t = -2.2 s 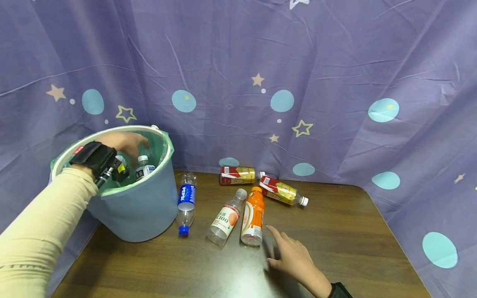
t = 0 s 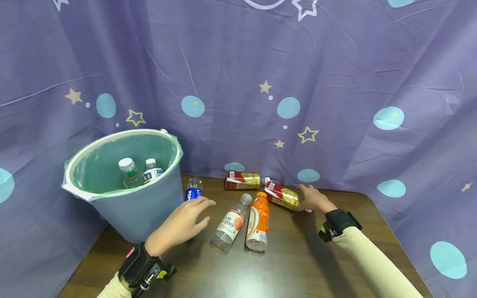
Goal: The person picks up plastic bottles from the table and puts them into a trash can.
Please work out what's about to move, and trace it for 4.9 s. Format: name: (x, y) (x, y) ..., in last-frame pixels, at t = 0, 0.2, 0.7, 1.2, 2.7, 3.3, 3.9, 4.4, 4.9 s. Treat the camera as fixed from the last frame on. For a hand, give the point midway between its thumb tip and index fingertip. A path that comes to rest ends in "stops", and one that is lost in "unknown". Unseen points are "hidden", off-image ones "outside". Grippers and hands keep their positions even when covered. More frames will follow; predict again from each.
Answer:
red and yellow label bottle: (284, 195) (284, 196) (283, 195) (285, 196) (269, 203) (259, 215) (254, 219) (253, 221) (250, 221)
left hand: (216, 212) (215, 215) (216, 220) (221, 218) (251, 202) (257, 213) (255, 221) (254, 224) (249, 223)
right hand: (302, 200) (299, 202) (295, 203) (296, 204) (282, 209) (267, 219) (260, 222) (258, 225) (264, 223)

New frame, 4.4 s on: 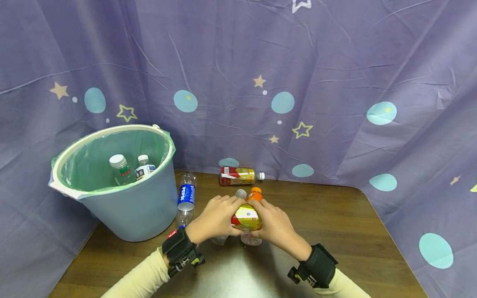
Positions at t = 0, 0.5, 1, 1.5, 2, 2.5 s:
red and yellow label bottle: (247, 218) (244, 217) (232, 208) (217, 183) (196, 155) (155, 125)
left hand: (248, 220) (244, 219) (230, 210) (215, 187) (193, 160) (155, 131)
right hand: (252, 221) (259, 219) (270, 219) (273, 225) (273, 228) (276, 232)

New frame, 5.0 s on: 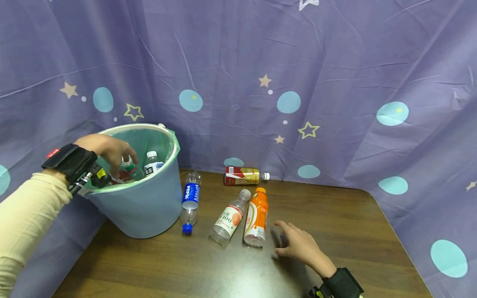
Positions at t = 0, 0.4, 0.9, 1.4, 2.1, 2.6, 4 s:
orange bottle: (256, 218) (256, 218) (256, 218) (256, 218) (256, 218) (256, 218) (262, 227)
left hand: (126, 171) (136, 158) (155, 136) (184, 141) (217, 192) (217, 219) (216, 232)
right hand: (280, 241) (280, 240) (282, 235) (285, 225) (276, 214) (269, 211) (274, 223)

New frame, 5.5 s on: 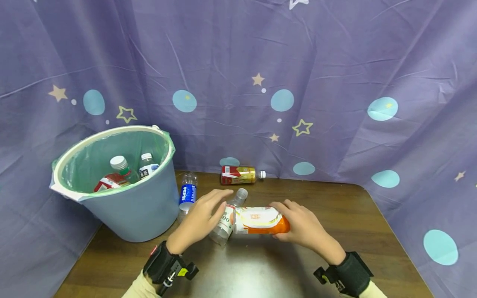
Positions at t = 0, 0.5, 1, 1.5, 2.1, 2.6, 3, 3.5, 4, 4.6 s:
orange bottle: (261, 221) (254, 224) (249, 221) (248, 221) (242, 221) (232, 202) (207, 164) (168, 127) (127, 130) (127, 150)
left hand: (234, 199) (255, 206) (256, 221) (251, 224) (242, 223) (229, 204) (208, 167) (171, 133) (125, 134) (120, 148)
right hand: (277, 223) (265, 226) (259, 224) (254, 224) (257, 224) (274, 222) (277, 226) (279, 230) (278, 233) (278, 236)

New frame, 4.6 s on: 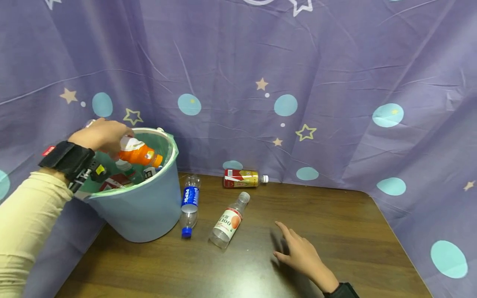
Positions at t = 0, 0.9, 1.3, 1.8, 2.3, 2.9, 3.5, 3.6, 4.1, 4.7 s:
orange bottle: (132, 151) (128, 175) (131, 176) (125, 173) stops
left hand: (126, 149) (124, 172) (131, 170) (145, 157) (166, 128) (204, 153) (234, 198) (236, 204) (240, 216) (234, 214)
right hand: (279, 241) (279, 244) (278, 245) (278, 246) (281, 240) (284, 220) (281, 214) (281, 214) (281, 218) (280, 222)

